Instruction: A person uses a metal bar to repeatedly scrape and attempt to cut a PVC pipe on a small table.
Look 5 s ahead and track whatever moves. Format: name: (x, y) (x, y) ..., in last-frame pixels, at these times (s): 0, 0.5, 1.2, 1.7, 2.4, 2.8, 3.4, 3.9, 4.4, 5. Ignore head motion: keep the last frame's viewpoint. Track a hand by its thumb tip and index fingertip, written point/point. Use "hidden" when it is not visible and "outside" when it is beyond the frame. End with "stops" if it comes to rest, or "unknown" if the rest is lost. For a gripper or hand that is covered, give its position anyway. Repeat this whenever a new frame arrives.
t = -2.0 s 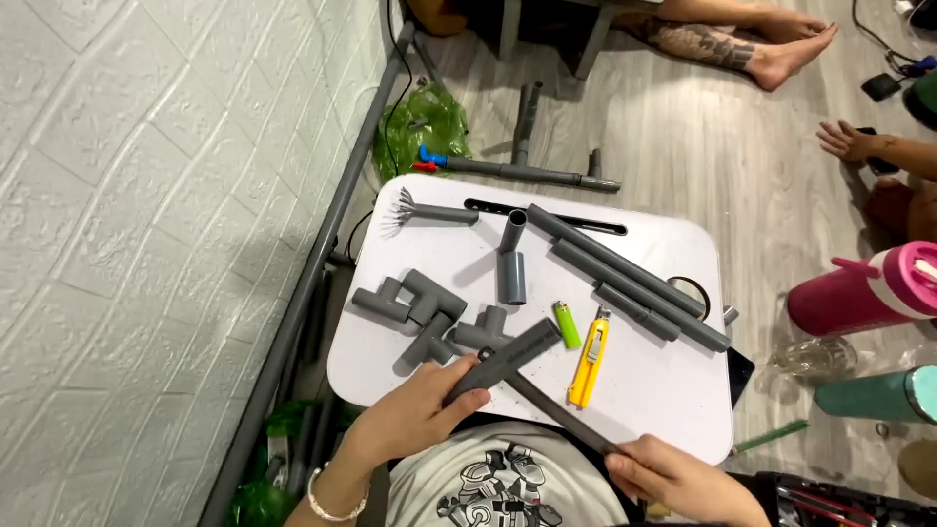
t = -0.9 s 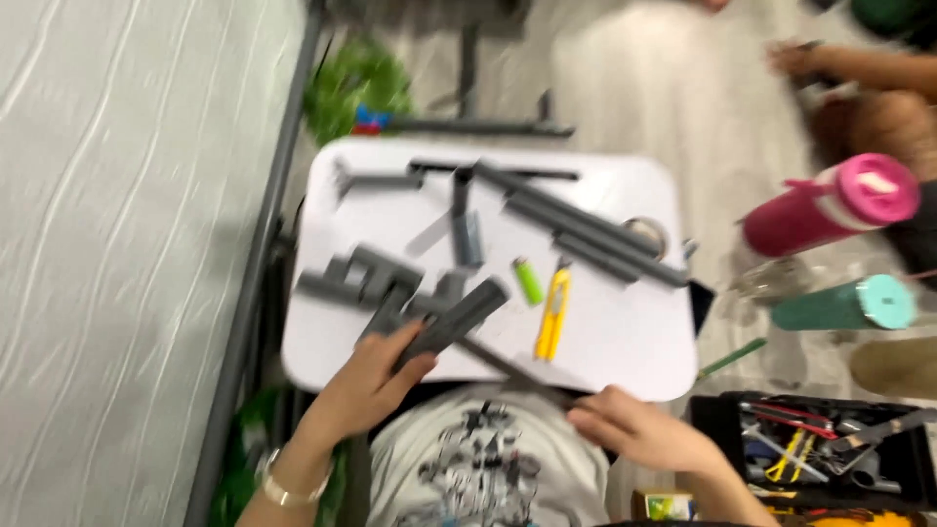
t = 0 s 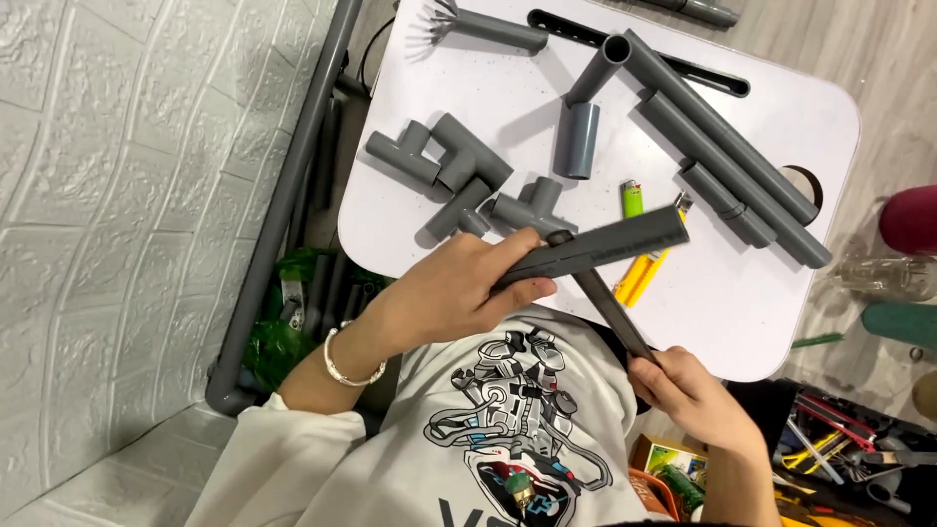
slotted gray PVC pipe: (586, 252) (597, 273) (624, 347) (645, 398) (637, 381) (621, 350) (644, 350) (649, 360) (644, 351) (587, 404)
flat metal saw blade: (615, 315) (630, 328) (624, 382) (659, 348) (632, 374) (618, 387) (618, 349) (620, 364) (619, 347) (578, 440)
left hand: (545, 287)/(534, 263) (551, 310)/(530, 281) (577, 364)/(576, 318) (588, 408)/(586, 356) (580, 397)/(575, 353) (576, 369)/(566, 337) (608, 361)/(598, 334) (600, 375)/(587, 351) (602, 366)/(590, 350) (563, 424)/(558, 406)
right hand: (632, 362)/(657, 403) (646, 372)/(631, 374) (638, 383)/(616, 373) (624, 382)/(623, 385) (645, 412)/(641, 392) (625, 387)/(616, 405) (623, 353)/(605, 360) (626, 391)/(610, 398) (616, 380)/(601, 398) (602, 449)/(581, 420)

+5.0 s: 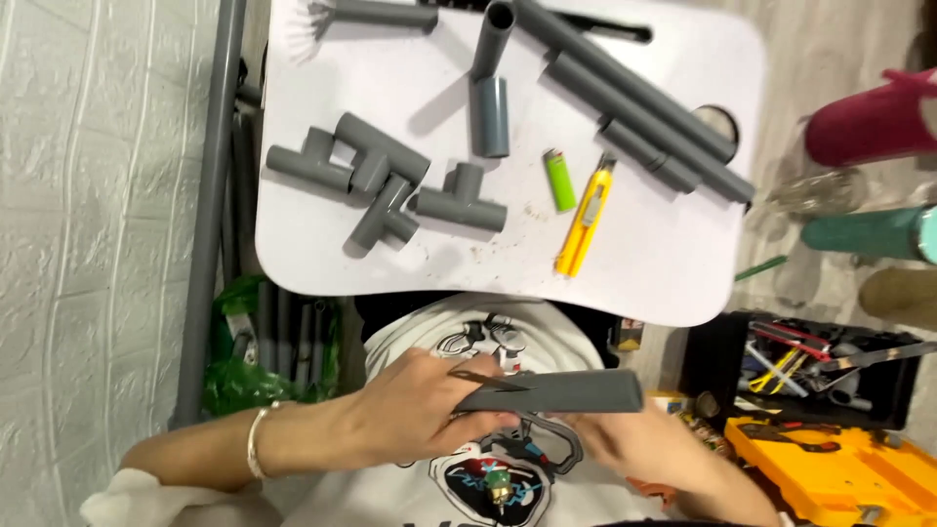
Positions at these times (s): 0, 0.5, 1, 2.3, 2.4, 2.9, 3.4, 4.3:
slotted gray PVC pipe: (534, 392) (519, 371) (509, 362) (558, 275) (546, 253) (515, 206) (481, 194) (501, 218)
flat metal saw blade: (545, 419) (540, 389) (561, 390) (581, 308) (557, 299) (544, 277) (546, 256) (523, 284)
left hand: (512, 418)/(509, 398) (500, 402)/(492, 404) (492, 394)/(467, 389) (479, 365)/(509, 368) (522, 342)/(538, 289) (492, 271)/(485, 318) (481, 252)/(480, 321) (471, 281)/(450, 324)
right hand: (568, 423)/(546, 399) (545, 399)/(559, 423) (564, 406)/(580, 427) (589, 327)/(585, 282) (565, 315)/(573, 264) (533, 285)/(572, 270) (552, 263)/(597, 243) (588, 318)/(611, 331)

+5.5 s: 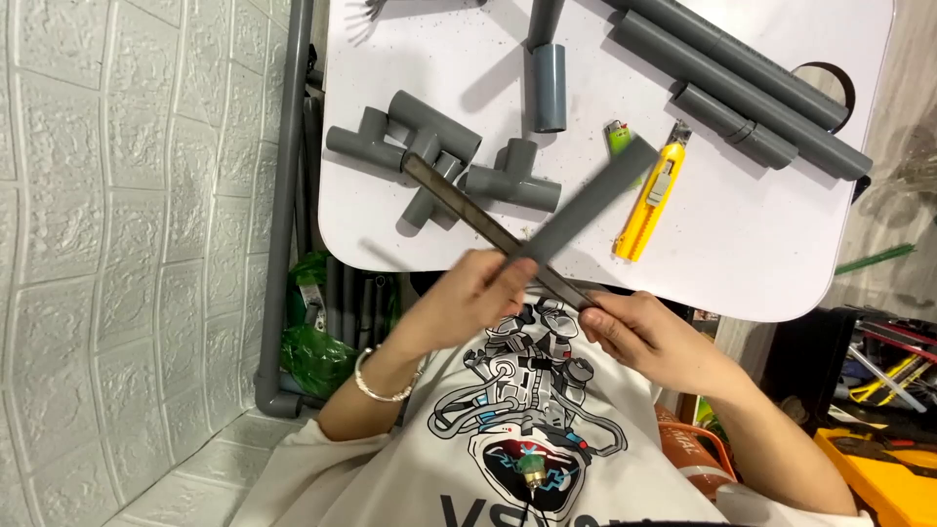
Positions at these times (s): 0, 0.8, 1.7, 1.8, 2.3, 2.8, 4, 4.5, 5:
slotted gray PVC pipe: (571, 220) (593, 226) (585, 247) (583, 253) (496, 226) (556, 206) (535, 175) (555, 149) (568, 162)
flat metal saw blade: (524, 259) (477, 225) (495, 260) (493, 269) (559, 304) (491, 246) (514, 216) (502, 229) (487, 173)
left hand: (531, 262)/(506, 313) (554, 282)/(511, 323) (542, 301)/(498, 336) (545, 299)/(503, 333) (513, 288)/(553, 284) (545, 278)/(515, 306) (531, 229)/(548, 244) (541, 243)/(543, 258) (512, 228)/(492, 198)
right hand: (586, 308)/(599, 346) (567, 290)/(575, 328) (585, 320)/(598, 360) (584, 324)/(595, 364) (640, 343)/(634, 367) (588, 293)/(627, 287) (611, 173)/(629, 212) (627, 198)/(660, 156) (547, 271)/(560, 224)

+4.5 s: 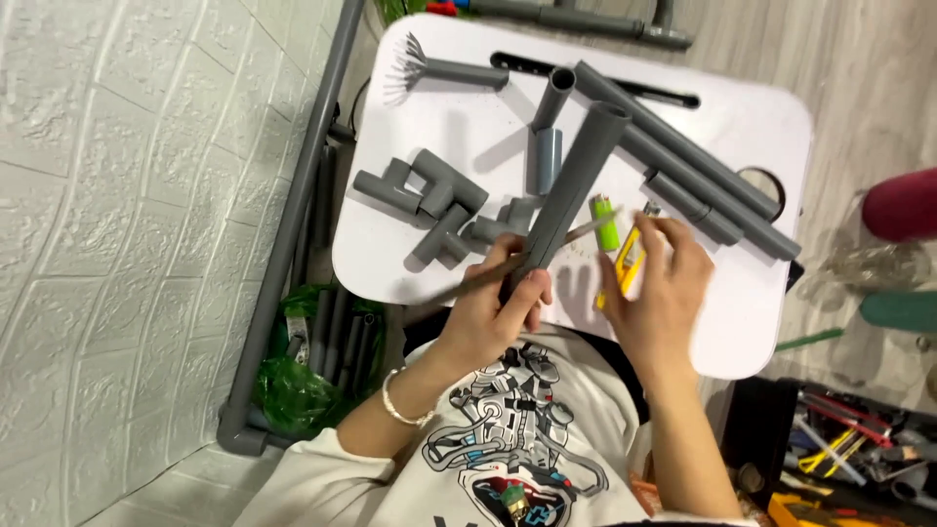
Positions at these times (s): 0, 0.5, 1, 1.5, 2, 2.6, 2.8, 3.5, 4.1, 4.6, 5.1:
slotted gray PVC pipe: (564, 202) (564, 218) (530, 227) (539, 235) (541, 237) (544, 239) (537, 232) (545, 230) (556, 223) (566, 236) (586, 269)
flat metal saw blade: (515, 262) (499, 219) (490, 254) (504, 273) (505, 274) (501, 277) (494, 265) (496, 261) (502, 255) (505, 256) (507, 266)
left hand: (549, 274)/(546, 290) (513, 269)/(499, 242) (517, 282)/(520, 292) (544, 294)/(540, 322) (549, 289)/(531, 335) (550, 290)/(533, 330) (547, 283)/(537, 323) (555, 283)/(543, 324) (543, 280)/(522, 319) (548, 284)/(514, 328) (562, 306)/(536, 328)
right hand: (612, 252)/(640, 219) (544, 306)/(557, 267) (576, 276)/(584, 281) (601, 263)/(603, 282) (596, 257)/(598, 279) (583, 255)/(594, 280) (588, 257)/(591, 282) (592, 258)/(590, 278) (590, 292)/(603, 244) (612, 304)/(612, 261) (558, 306)/(570, 316)

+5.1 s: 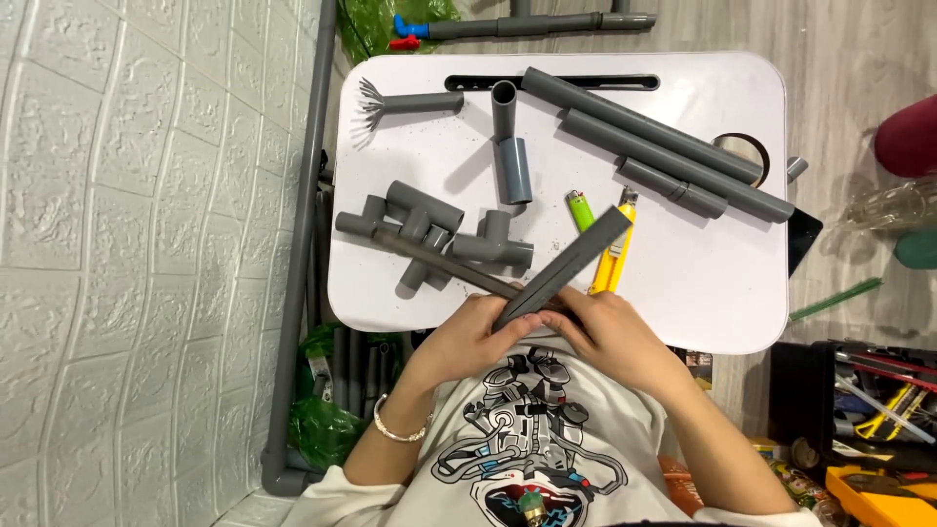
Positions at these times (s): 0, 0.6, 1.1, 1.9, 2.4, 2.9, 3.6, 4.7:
slotted gray PVC pipe: (556, 272) (587, 268) (566, 248) (541, 237) (541, 239) (499, 212) (499, 221) (490, 218)
flat metal saw blade: (486, 281) (506, 238) (508, 239) (512, 263) (505, 258) (518, 282) (512, 278) (526, 282)
left hand: (538, 313)/(518, 338) (530, 307)/(515, 274) (519, 296)/(494, 269) (509, 292)/(487, 259) (510, 290)/(486, 267) (478, 267)/(456, 253) (479, 275)/(456, 261) (485, 276)/(474, 285)
right hand: (540, 312)/(557, 320) (554, 305)/(551, 339) (552, 309)/(543, 342) (554, 316)/(552, 351) (552, 310)/(550, 345) (563, 329)/(564, 363) (558, 320)/(560, 357) (566, 349)/(568, 287)

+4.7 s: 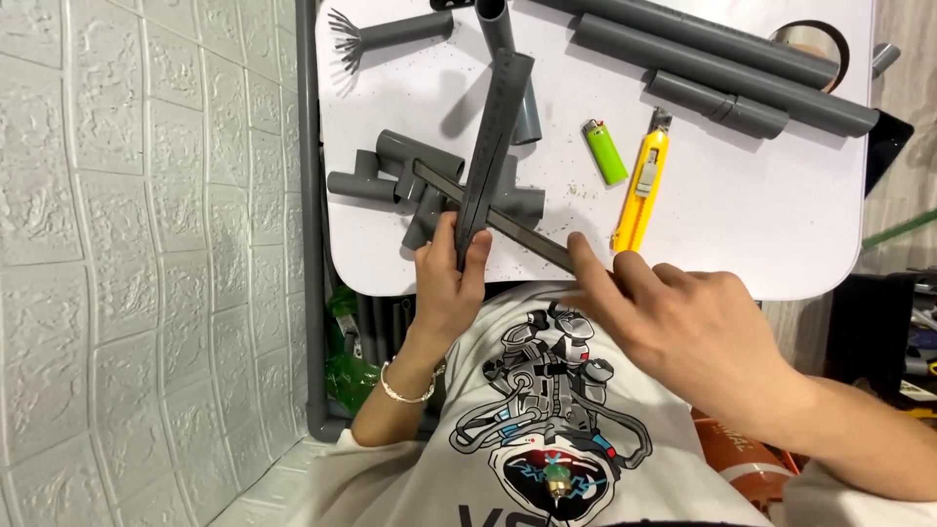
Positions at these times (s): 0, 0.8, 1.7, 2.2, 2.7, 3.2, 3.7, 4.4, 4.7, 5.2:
slotted gray PVC pipe: (486, 164) (608, 169) hidden hidden (648, 224) (656, 289) (665, 337) (657, 346) (651, 201) hidden
flat metal saw blade: (530, 239) (661, 218) (646, 192) (629, 183) (706, 193) (717, 256) (678, 322) (649, 229) (638, 192) (599, 205)
left hand: (484, 234)/(475, 243) (691, 164)/(648, 191) (724, 129)/(680, 185) (703, 130)/(730, 131) (583, 281)/(553, 199) (575, 315)/(534, 270) (580, 339)/(565, 283) (565, 348)/(564, 288) (515, 269)/(496, 279) (685, 191)/(619, 216)
right hand: (579, 312)/(578, 242) (789, 284)/(702, 208) (713, 238)/(720, 226) (706, 230)/(716, 217) (732, 260)/(712, 275) (733, 307)/(700, 312) (708, 292)/(688, 319) (725, 319)/(719, 345) (729, 252)/(719, 247) (729, 237)/(695, 207)

